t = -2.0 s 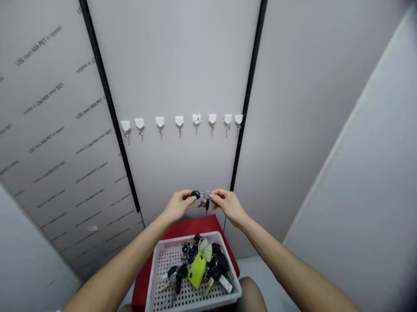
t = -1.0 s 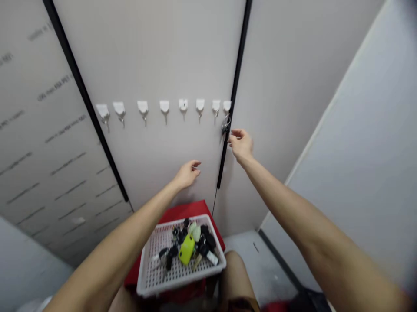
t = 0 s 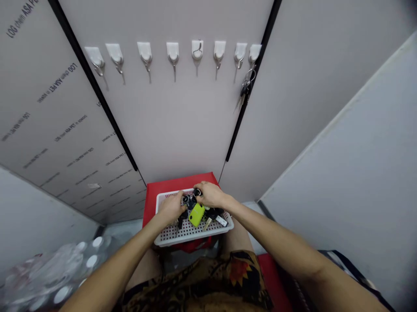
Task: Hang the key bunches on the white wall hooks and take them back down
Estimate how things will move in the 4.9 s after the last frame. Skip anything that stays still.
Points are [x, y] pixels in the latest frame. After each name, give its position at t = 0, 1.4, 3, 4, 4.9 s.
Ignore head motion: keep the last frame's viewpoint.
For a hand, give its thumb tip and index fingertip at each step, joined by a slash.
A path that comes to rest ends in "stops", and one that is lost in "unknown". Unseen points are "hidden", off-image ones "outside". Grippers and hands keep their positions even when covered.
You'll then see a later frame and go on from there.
thick bunch of black-headed keys: [185, 209] [213, 161] [231, 84] stops
left hand: [183, 207]/[184, 197] [203, 168]/[203, 159] [222, 93]/[223, 80] [186, 199]/[190, 199] [219, 119]/[220, 112]
right hand: [199, 198]/[195, 192] [213, 160]/[212, 162] [244, 67]/[238, 69] [217, 214]/[212, 206] [229, 98]/[228, 104]

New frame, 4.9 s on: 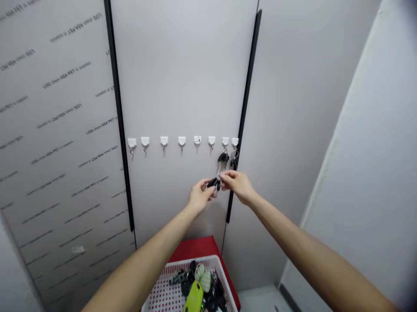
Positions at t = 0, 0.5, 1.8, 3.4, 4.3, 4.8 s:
small bunch of black-headed keys: [216, 183] [210, 160] stops
key bunch with lime tag, bow and black strap: [197, 290] [197, 290] [181, 250] [196, 221] [201, 193] [195, 191]
right hand: [220, 176]/[220, 179] [215, 154]/[212, 153] [191, 253]/[184, 246] [192, 183]/[197, 181] [200, 153]/[197, 149] [204, 231]/[198, 228]

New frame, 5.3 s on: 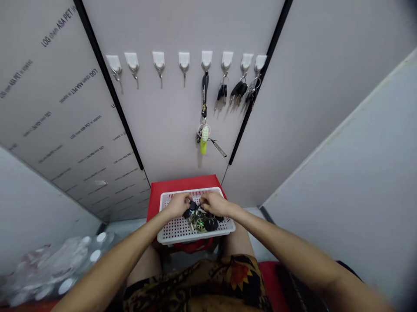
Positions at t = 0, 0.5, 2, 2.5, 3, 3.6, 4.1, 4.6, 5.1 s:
black keys with a silver clip: [194, 209] [185, 176] [187, 107] stops
key bunch with a brass wheel charm: [199, 224] [199, 224] [199, 224] [199, 224] [197, 218] [183, 210] [177, 208] [182, 210] [181, 203]
left hand: [187, 205]/[192, 202] [180, 172]/[179, 165] [182, 109]/[180, 106] [208, 210]/[207, 201] [207, 211]/[203, 211] [184, 194]/[181, 195] [180, 194]/[178, 196] [184, 198]/[183, 198] [180, 187]/[177, 188]
right hand: [204, 205]/[202, 207] [192, 169]/[182, 177] [193, 80]/[186, 78] [217, 213]/[216, 212] [213, 210]/[211, 210] [201, 202]/[195, 200] [189, 209]/[188, 207] [190, 204]/[188, 203] [184, 187]/[184, 188]

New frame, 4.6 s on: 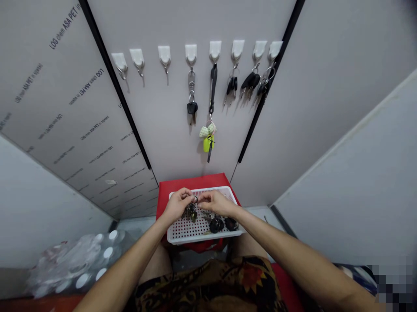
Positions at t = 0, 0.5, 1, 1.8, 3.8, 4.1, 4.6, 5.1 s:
key bunch with a brass wheel charm: [192, 210] [191, 202] [168, 103] stops
round black-headed keys with a silver clasp: [215, 224] [215, 224] [215, 224] [215, 224] hidden [209, 206] [197, 207] [196, 201]
left hand: [194, 198]/[192, 197] [189, 187]/[186, 187] [161, 71]/[157, 70] [206, 207]/[210, 201] unknown
right hand: [200, 204]/[197, 203] [194, 187]/[193, 188] [170, 73]/[165, 69] [222, 202]/[217, 200] [221, 192]/[216, 189] [212, 198]/[209, 198] [225, 211]/[219, 206] [205, 205]/[202, 200]

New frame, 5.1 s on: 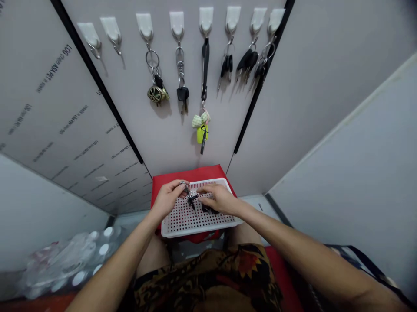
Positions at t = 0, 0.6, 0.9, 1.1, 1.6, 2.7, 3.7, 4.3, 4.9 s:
round black-headed keys with a silver clasp: [190, 196] [192, 188] [201, 184] [198, 180] [192, 176] [127, 92] [134, 100] stops
keys with a dark oval fob: [209, 208] [209, 208] [209, 208] [209, 208] [209, 208] [209, 208] [213, 195] [202, 195] [177, 179]
white perforated plastic basket: [199, 208] [199, 208] [192, 198] [193, 191] stops
left hand: [185, 186]/[190, 185] [191, 199]/[193, 188] [184, 193]/[179, 180] [182, 185]/[175, 174] [186, 181]/[184, 171] unknown
right hand: [200, 200]/[196, 195] [194, 181]/[195, 184] [201, 176]/[205, 181] [198, 170]/[201, 174] [189, 169]/[191, 173] [122, 87]/[124, 82] [211, 187]/[204, 182] [209, 194]/[205, 194] [186, 174]/[184, 169]

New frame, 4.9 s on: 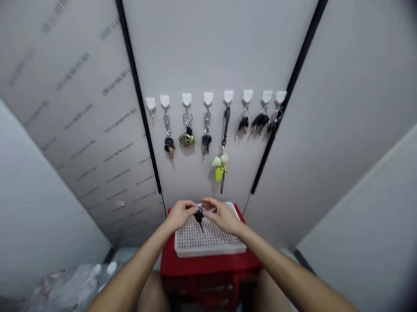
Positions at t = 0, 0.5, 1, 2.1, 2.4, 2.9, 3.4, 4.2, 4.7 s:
round black-headed keys with a silver clasp: [169, 141] [169, 141] [169, 141] [169, 141] [169, 141] [169, 141] [169, 141] [169, 141] [168, 131]
keys with a dark oval fob: [199, 217] [145, 133] [153, 128] [156, 131] stops
left hand: [198, 208]/[199, 212] [147, 117]/[151, 121] [148, 130]/[151, 129] [186, 147]/[189, 130] [208, 150]/[209, 133] unknown
right hand: [206, 211]/[203, 206] [154, 122]/[153, 128] unknown

